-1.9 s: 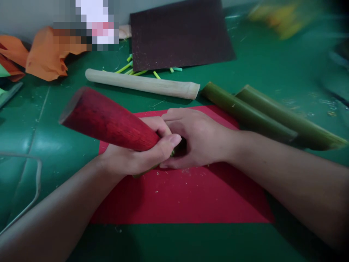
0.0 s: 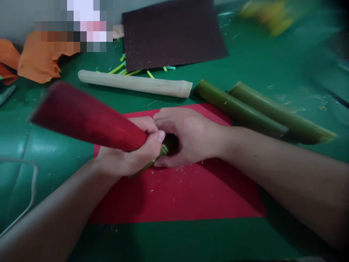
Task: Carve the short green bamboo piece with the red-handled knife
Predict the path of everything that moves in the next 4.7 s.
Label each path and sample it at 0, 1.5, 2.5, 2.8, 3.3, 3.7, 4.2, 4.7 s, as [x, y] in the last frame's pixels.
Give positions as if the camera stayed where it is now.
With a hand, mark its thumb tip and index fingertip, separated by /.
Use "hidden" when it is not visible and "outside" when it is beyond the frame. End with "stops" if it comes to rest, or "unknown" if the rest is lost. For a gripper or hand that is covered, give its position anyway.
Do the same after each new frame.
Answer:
red-handled knife: [92, 120] [93, 127] [96, 123] [94, 112] [97, 105] [92, 109] [93, 109] [93, 117]
left hand: [164, 132]/[156, 150] [168, 132]/[158, 148] [168, 133]/[160, 149] [167, 134]/[158, 153] [170, 134]/[155, 155] [172, 134]/[158, 154] stops

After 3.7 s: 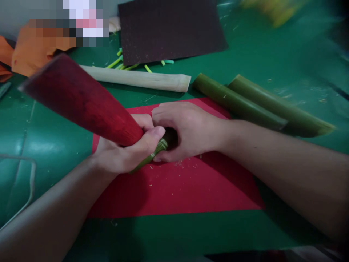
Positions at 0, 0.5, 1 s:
red-handled knife: [86, 103] [86, 102] [88, 111]

